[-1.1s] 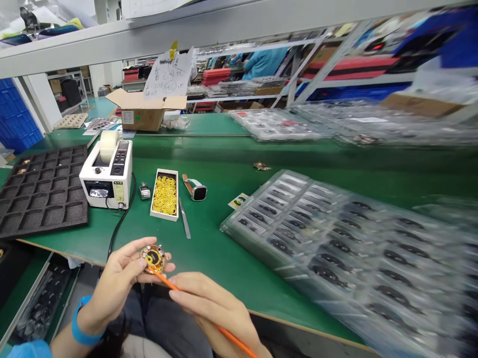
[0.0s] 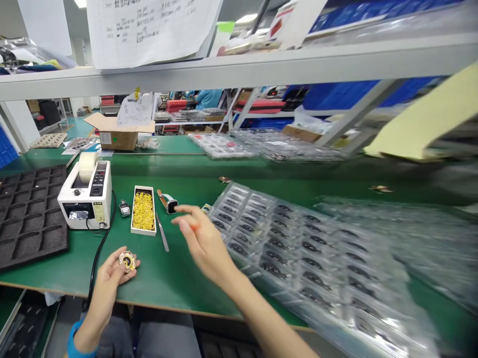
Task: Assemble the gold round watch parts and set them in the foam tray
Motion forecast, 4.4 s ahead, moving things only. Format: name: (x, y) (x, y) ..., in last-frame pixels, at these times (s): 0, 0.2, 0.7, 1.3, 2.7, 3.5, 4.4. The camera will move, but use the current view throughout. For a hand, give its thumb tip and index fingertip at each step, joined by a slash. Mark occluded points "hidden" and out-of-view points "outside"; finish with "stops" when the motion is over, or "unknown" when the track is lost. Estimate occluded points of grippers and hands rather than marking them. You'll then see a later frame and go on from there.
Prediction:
orange plastic stick: (191, 226) (169, 197) (166, 199) (185, 208) (176, 236) (154, 231) (164, 225)
gold round watch case: (127, 262) (128, 262) (129, 262) (126, 262) (132, 223) (140, 229) (129, 220)
left hand: (128, 260)/(127, 248) (127, 262)/(128, 249) (126, 262)/(130, 250) (133, 263)/(128, 250) (142, 220)/(135, 217) (143, 239)/(145, 221) (136, 226)/(130, 214)
right hand: (178, 221)/(168, 225) (172, 201)/(176, 202) (166, 208)/(175, 208) (172, 204)/(167, 214) (162, 228)/(155, 227) (149, 227)/(143, 227) (164, 228)/(158, 225)

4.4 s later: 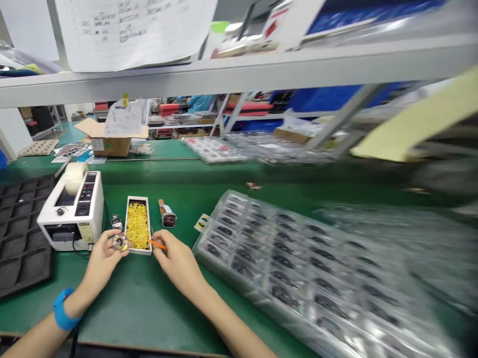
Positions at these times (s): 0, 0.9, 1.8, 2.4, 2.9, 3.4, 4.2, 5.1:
orange plastic stick: (158, 245) (330, 292) (157, 245) (155, 246) (147, 250) (161, 274) (157, 267) (154, 266)
gold round watch case: (119, 242) (129, 250) (136, 251) (137, 250) (131, 250) (129, 250) (132, 257) (130, 259)
left hand: (127, 250)/(121, 233) (130, 249)/(132, 239) (140, 256)/(143, 239) (142, 258)/(141, 241) (137, 246)/(135, 243) (131, 252)/(127, 253) (138, 261)/(139, 251) (134, 261)/(140, 252)
right hand: (158, 248)/(152, 244) (286, 284)/(275, 287) (141, 246)/(143, 255) (142, 246)/(142, 254) (139, 248)/(138, 248) (140, 257)/(138, 255) (140, 257)/(136, 253) (139, 257)/(133, 255)

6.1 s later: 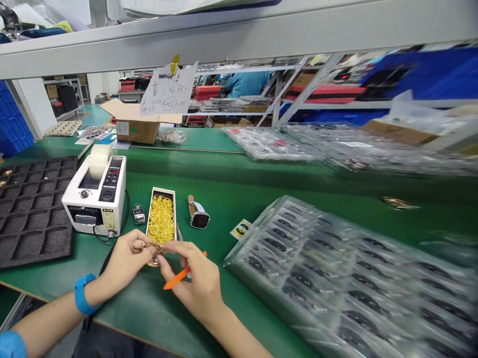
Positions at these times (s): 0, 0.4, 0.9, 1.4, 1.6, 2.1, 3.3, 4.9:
orange plastic stick: (184, 272) (182, 288) (183, 279) (177, 264) (199, 266) (202, 260) (198, 252) (204, 173)
gold round watch case: (155, 253) (159, 257) (158, 253) hidden hidden hidden hidden (184, 174)
dark round watch disc: hidden hidden hidden hidden (168, 236) (166, 245) (174, 251) hidden
left hand: (162, 251)/(152, 249) (160, 260)/(153, 257) (163, 255)/(155, 256) (147, 250)/(162, 242) (126, 247)/(127, 237) (96, 213)/(94, 224) (172, 249)/(163, 262) outside
right hand: (167, 253)/(165, 250) (162, 260)/(160, 269) (162, 256)/(166, 273) (157, 240)/(161, 260) (167, 246)/(173, 257) (177, 251)/(174, 261) (189, 250)/(181, 259) (186, 176)/(190, 177)

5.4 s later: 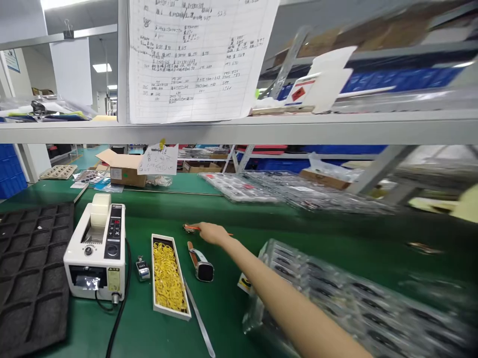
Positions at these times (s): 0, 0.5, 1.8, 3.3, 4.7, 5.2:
orange plastic stick: (209, 231) (205, 232) (209, 270) outside (220, 348) (253, 356)
gold round watch case: (191, 228) (197, 231) (251, 252) stops
gold round watch case: (1, 247) (46, 266) (192, 347) (172, 298) (178, 313) (170, 313)
right hand: (196, 234)/(197, 229) (192, 235)/(194, 230) (193, 269)/(203, 269) (189, 353)/(173, 347) (198, 330)/(190, 328) (222, 331)/(204, 319)

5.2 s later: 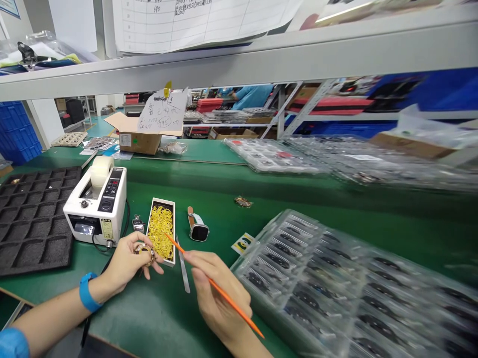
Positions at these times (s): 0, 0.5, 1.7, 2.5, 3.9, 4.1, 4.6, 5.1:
orange plastic stick: (214, 285) (169, 264) (169, 258) (176, 275) (356, 310) (423, 343) (378, 325) (202, 244)
gold round watch case: (144, 250) (152, 254) (148, 246) (153, 247) (145, 244) (144, 242) (149, 245) (157, 250)
left hand: (159, 252)/(150, 245) (161, 265)/(165, 244) (155, 259)/(158, 237) (152, 257)/(162, 242) (157, 250)/(149, 229) (155, 246)/(146, 230) (153, 246)/(153, 233) (157, 249)/(160, 234)
right hand: (194, 268)/(177, 258) (166, 255)/(160, 254) (158, 247)/(154, 252) (154, 256)/(150, 262) (385, 319)/(359, 320) (453, 351)/(412, 350) (409, 331)/(402, 344) (176, 241)/(176, 251)

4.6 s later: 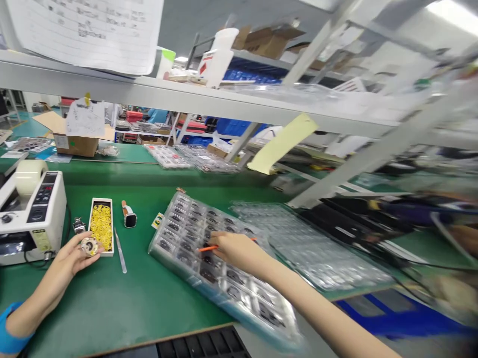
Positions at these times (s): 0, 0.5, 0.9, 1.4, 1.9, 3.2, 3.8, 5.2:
orange plastic stick: (211, 249) (128, 231) (130, 238) (129, 237) (123, 243) (113, 246) (115, 255) (116, 263)
gold round watch case: (89, 246) (96, 247) (89, 255) (94, 251) (98, 249) (98, 251) (98, 252) (94, 255)
dark round watch disc: hidden (108, 236) (108, 242) (107, 242) (100, 248) (97, 249) (97, 249) hidden
left hand: (91, 245)/(93, 233) (94, 247)/(98, 232) (99, 247)/(93, 247) (95, 246)/(98, 237) (100, 252)/(104, 231) (104, 247)/(105, 240) (94, 252)/(99, 257) (98, 258)/(106, 246)
right hand: (219, 246)/(218, 254) (109, 234)/(111, 243) (112, 238)/(113, 248) (111, 239)/(112, 249) (105, 246)/(105, 253) (104, 247)/(102, 253) (102, 250)/(100, 252) (102, 254)/(96, 253)

